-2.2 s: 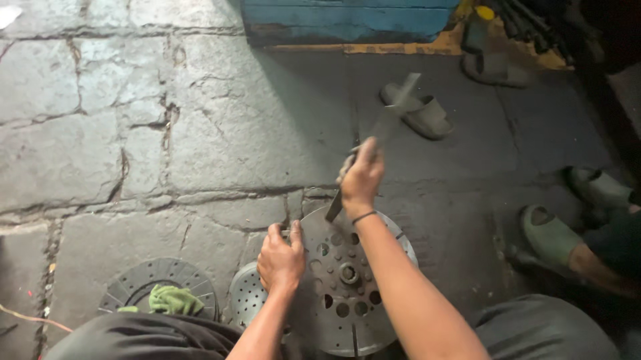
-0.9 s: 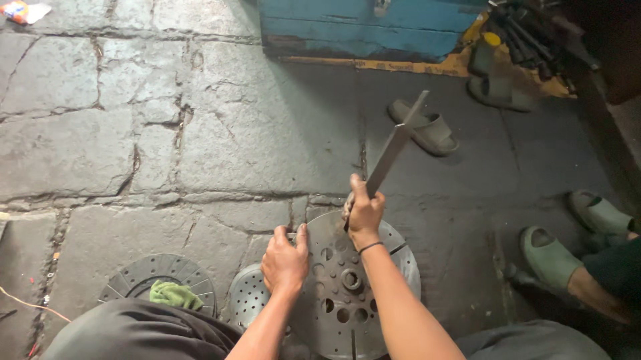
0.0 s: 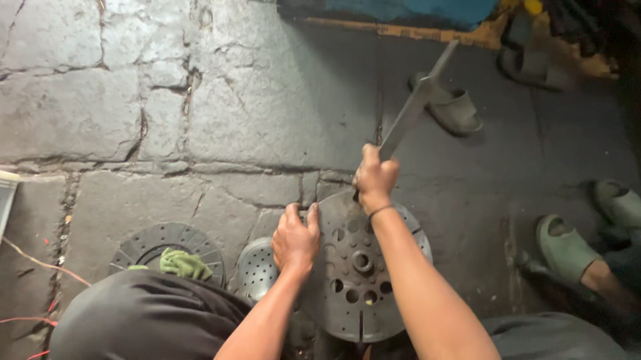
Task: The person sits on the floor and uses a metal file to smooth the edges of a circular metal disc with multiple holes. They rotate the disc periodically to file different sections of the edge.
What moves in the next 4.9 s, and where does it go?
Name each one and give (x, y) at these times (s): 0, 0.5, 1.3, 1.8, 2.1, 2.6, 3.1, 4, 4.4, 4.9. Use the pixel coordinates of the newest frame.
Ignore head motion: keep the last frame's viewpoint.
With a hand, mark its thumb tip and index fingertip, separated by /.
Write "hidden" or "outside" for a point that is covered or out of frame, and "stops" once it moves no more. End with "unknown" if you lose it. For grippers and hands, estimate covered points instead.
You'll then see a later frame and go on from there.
long flat metal file: (405, 120) (395, 117) (399, 117) (389, 111) (410, 119) (410, 122) (413, 123) (401, 121) (403, 124) (402, 130)
right hand: (371, 147)/(369, 165) (363, 145)/(366, 164) (364, 149)/(366, 166) (359, 145)/(359, 162) (364, 151)/(364, 169) (362, 152)/(364, 172) (365, 150)/(365, 168) (365, 148)/(367, 164) (361, 156)/(364, 175) (364, 155)/(369, 172)

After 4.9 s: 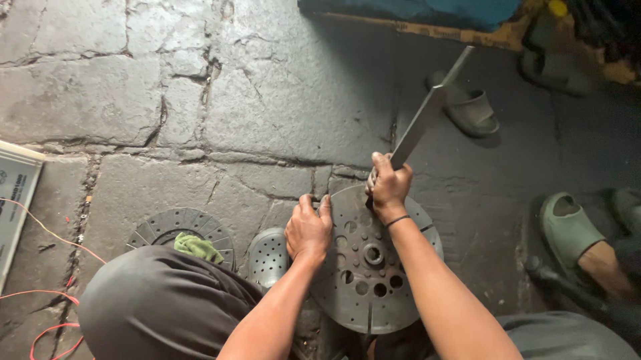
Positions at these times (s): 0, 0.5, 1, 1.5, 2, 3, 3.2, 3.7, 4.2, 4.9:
long flat metal file: (419, 124) (414, 120) (406, 114) (398, 113) (417, 114) (426, 125) (515, 141) (574, 166) (537, 172) (536, 180)
slotted metal disc with holes and hub: (372, 256) (371, 258) (372, 254) (375, 260) (372, 256) (377, 258) (373, 258) (366, 258) (352, 254) (353, 255)
left hand: (327, 195)/(309, 195) (327, 193)/(310, 193) (327, 197)/(310, 197) (328, 201)/(312, 201) (326, 200)/(310, 200) (325, 198)/(311, 200) (327, 197)/(310, 200) (367, 220)/(334, 189) (314, 159)/(305, 164) (320, 168)/(320, 168)
right hand: (379, 147)/(384, 164) (377, 142)/(378, 159) (374, 141)/(378, 160) (370, 142)/(373, 158) (380, 145)/(383, 166) (394, 153)/(396, 166) (473, 173)/(489, 192) (517, 205)/(526, 226) (496, 223)/(504, 252) (497, 224)/(503, 254)

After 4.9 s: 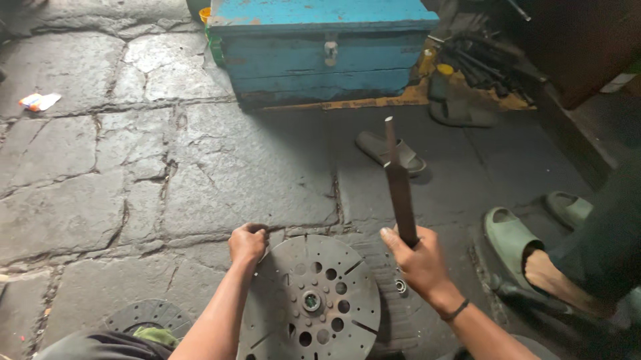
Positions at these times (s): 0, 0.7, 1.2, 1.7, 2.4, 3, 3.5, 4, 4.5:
long flat metal file: (400, 190) (399, 190) (382, 194) (372, 191) (346, 188) (338, 166) (328, 158) (330, 156) (322, 158)
slotted metal disc with holes and hub: (311, 303) (313, 307) (316, 307) (310, 302) (318, 297) (316, 286) stops
left hand: (264, 227)/(266, 228) (268, 224)/(259, 227) (304, 243)/(290, 239) (302, 251)/(287, 236) (258, 236)/(253, 239) (266, 232)/(261, 247) (278, 237)/(267, 245) stops
right hand: (385, 232)/(399, 256) (380, 233)/(395, 256) (371, 234)/(385, 258) (364, 234)/(379, 255) (340, 221)/(353, 238) (317, 181)/(319, 201) (309, 179)/(311, 197) (311, 177)/(314, 196) (304, 175)/(308, 191)

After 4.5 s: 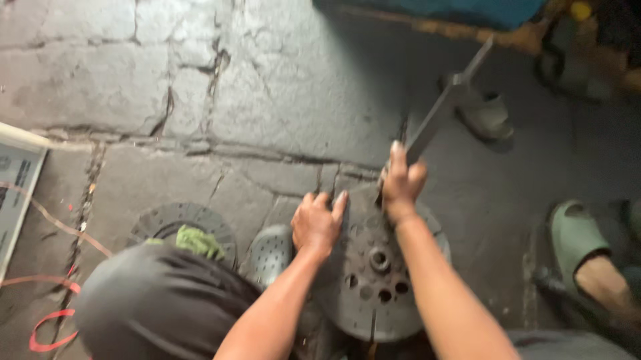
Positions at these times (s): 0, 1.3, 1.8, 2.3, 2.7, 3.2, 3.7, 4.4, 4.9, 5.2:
long flat metal file: (433, 120) (430, 120) (433, 125) (435, 132) (445, 128) (444, 127) (452, 132) (448, 130) (438, 122) (437, 134)
left hand: (346, 195)/(330, 201) (352, 204)/(333, 206) (353, 205)/(333, 206) (352, 206)/(333, 207) stops
right hand: (400, 135)/(399, 156) (392, 143)/(394, 162) (395, 145)/(398, 162) (395, 147)/(396, 163) (395, 154)/(396, 172) (394, 156)/(397, 174) (398, 156)/(399, 172) (399, 152)/(397, 169) (389, 155)/(391, 172) (388, 158)/(392, 174)

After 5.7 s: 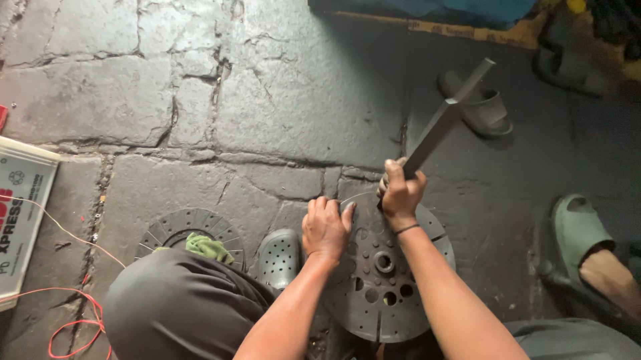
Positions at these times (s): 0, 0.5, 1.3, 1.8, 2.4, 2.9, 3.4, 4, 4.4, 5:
long flat metal file: (434, 135) (436, 132) (438, 121) (470, 129) (582, 165) (632, 183) (593, 188) (553, 177) (538, 183) (471, 153)
slotted metal disc with holes and hub: (383, 264) (385, 263) (386, 261) (386, 262) (375, 264) (371, 251) (376, 254) stops
left hand: (354, 205)/(339, 208) (356, 205)/(340, 206) (354, 204)/(338, 206) (353, 203)/(338, 206) (380, 216)/(354, 184) (331, 160)/(314, 165) (387, 196)/(359, 178) (365, 176)/(350, 170) (371, 175)/(355, 174) (338, 190)/(312, 195)
right hand: (392, 152)/(394, 170) (402, 149)/(401, 166) (389, 154)/(392, 170) (425, 153)/(429, 173) (517, 202)/(535, 230) (566, 201)/(578, 233) (540, 200)/(553, 225) (506, 202)/(521, 227) (496, 205)/(514, 231) (437, 183)/(442, 210)

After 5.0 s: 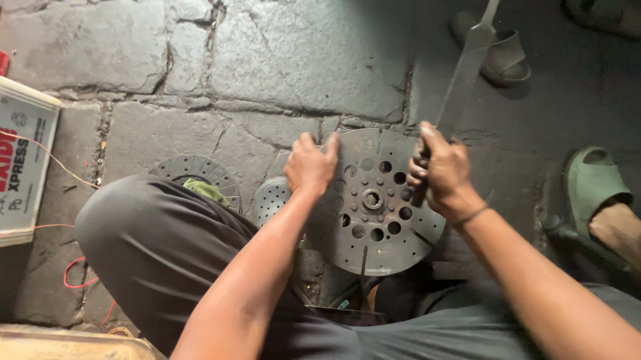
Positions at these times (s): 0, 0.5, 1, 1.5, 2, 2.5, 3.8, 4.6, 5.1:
long flat metal file: (459, 90) (420, 61) (410, 56) (412, 61) (408, 63) (409, 69) (413, 72) stops
left hand: (335, 140)/(311, 147) (336, 141)/(325, 146) (335, 144)/(328, 150) stops
right hand: (425, 123)/(429, 151) (383, 77)/(380, 101) (375, 83)/(371, 105) (374, 87)/(374, 106) (372, 91)/(370, 111) (366, 99)/(367, 117) (371, 96)/(371, 112) (373, 97)/(376, 113) (376, 96)/(378, 114)

